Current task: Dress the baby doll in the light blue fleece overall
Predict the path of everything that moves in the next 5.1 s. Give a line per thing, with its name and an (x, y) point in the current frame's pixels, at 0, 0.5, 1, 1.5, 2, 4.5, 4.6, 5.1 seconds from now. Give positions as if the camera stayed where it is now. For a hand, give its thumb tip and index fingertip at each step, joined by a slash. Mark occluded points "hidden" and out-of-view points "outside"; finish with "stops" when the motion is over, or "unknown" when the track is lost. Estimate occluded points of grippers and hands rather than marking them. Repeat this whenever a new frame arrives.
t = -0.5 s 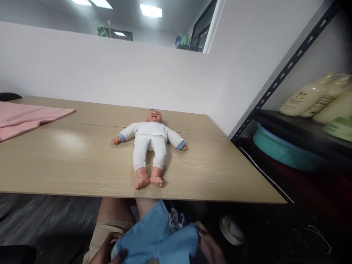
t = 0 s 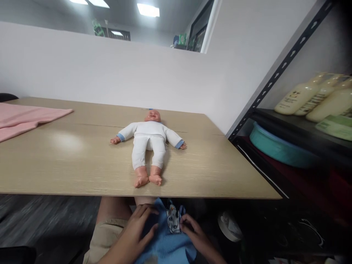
light blue fleece overall: (164, 238) (162, 235) (170, 229) (154, 176) (159, 152) (151, 165) (151, 166) (151, 158)
left hand: (156, 223)/(160, 215) (181, 219)/(181, 218) (171, 243)/(161, 226) (153, 150)/(158, 149) (152, 131)/(155, 136) (140, 159)/(139, 161) (140, 162)/(139, 164) (136, 150)/(138, 146)
right hand: (180, 222)/(181, 224) (181, 221)/(182, 224) (174, 253)/(167, 227) (169, 183)/(151, 159) (162, 147)/(151, 139) (145, 159)/(145, 156) (146, 159)/(145, 155) (150, 154)/(148, 150)

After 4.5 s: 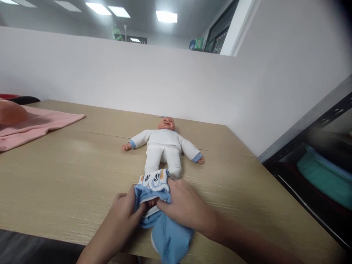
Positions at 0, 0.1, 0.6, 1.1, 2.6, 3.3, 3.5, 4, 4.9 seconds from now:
light blue fleece overall: (163, 207) (164, 207) (165, 196) (166, 190) (175, 191) (175, 182) (175, 182) (175, 192) (173, 204)
left hand: (149, 195)/(147, 195) (149, 197)/(147, 199) (145, 181)/(148, 173) (143, 189)/(151, 170) (176, 190)/(177, 194) (165, 186)/(176, 190) (166, 191)/(178, 187) (179, 185)/(185, 179) (174, 203)/(178, 188)
right hand: (156, 198)/(156, 191) (157, 197)/(156, 188) (163, 189)/(161, 183) (177, 185)/(175, 174) (191, 199)/(183, 192) (200, 189)/(177, 187) (187, 190)/(176, 181) (183, 197)/(182, 195) (195, 214)/(194, 202)

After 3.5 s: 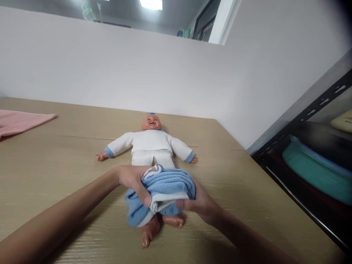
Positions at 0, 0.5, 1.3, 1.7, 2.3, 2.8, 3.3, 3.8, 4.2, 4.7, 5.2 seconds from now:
light blue fleece overall: (161, 193) (164, 201) (162, 213) (159, 208) (156, 200) (152, 198) (151, 185) (151, 184) (149, 175) (154, 174) (156, 175)
left hand: (149, 208)/(165, 197) (167, 193)/(174, 184) (162, 214)/(167, 194) (167, 203)/(173, 193) (158, 211)/(161, 206) (144, 202)/(148, 183) (136, 169)/(135, 161) (133, 159)/(132, 158) (140, 145)/(139, 149) (133, 155)/(138, 155) (134, 159)/(138, 156)
right hand: (175, 203)/(163, 190) (171, 206)/(171, 202) (187, 221)/(185, 206) unknown

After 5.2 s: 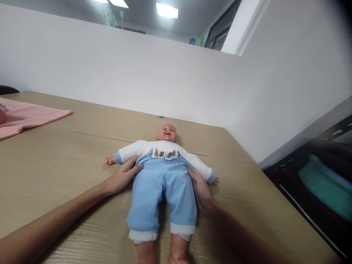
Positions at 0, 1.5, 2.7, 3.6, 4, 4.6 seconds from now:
left hand: (144, 163)/(146, 160) (141, 160)/(147, 156) (143, 169)/(146, 162) (143, 159)/(150, 159) (139, 156)/(137, 161) (140, 152)/(138, 159)

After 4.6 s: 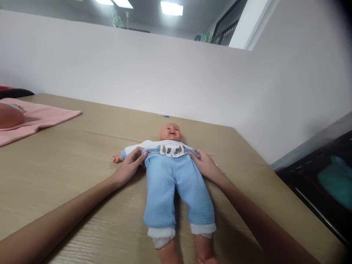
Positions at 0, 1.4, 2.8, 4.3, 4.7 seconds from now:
left hand: (148, 152)/(146, 159) (136, 151)/(138, 149) unknown
right hand: (187, 150)/(189, 155) (152, 143)/(150, 143) (163, 140)/(167, 143) (214, 156)/(216, 149) (195, 156)/(190, 155)

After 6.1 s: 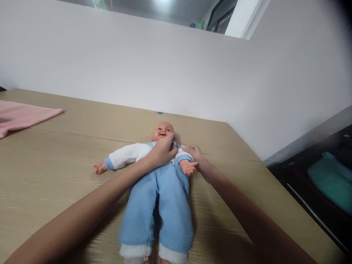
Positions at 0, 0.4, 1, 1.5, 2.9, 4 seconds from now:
left hand: (174, 147)/(179, 143) (173, 147)/(179, 141) (180, 146)/(177, 142) (139, 160)/(138, 161) outside/(120, 246) outside/(177, 240)
right hand: (182, 145)/(183, 147) (206, 171)/(196, 159) (192, 171)/(189, 170) (188, 161)/(188, 163) outside/(144, 238) outside/(201, 233)

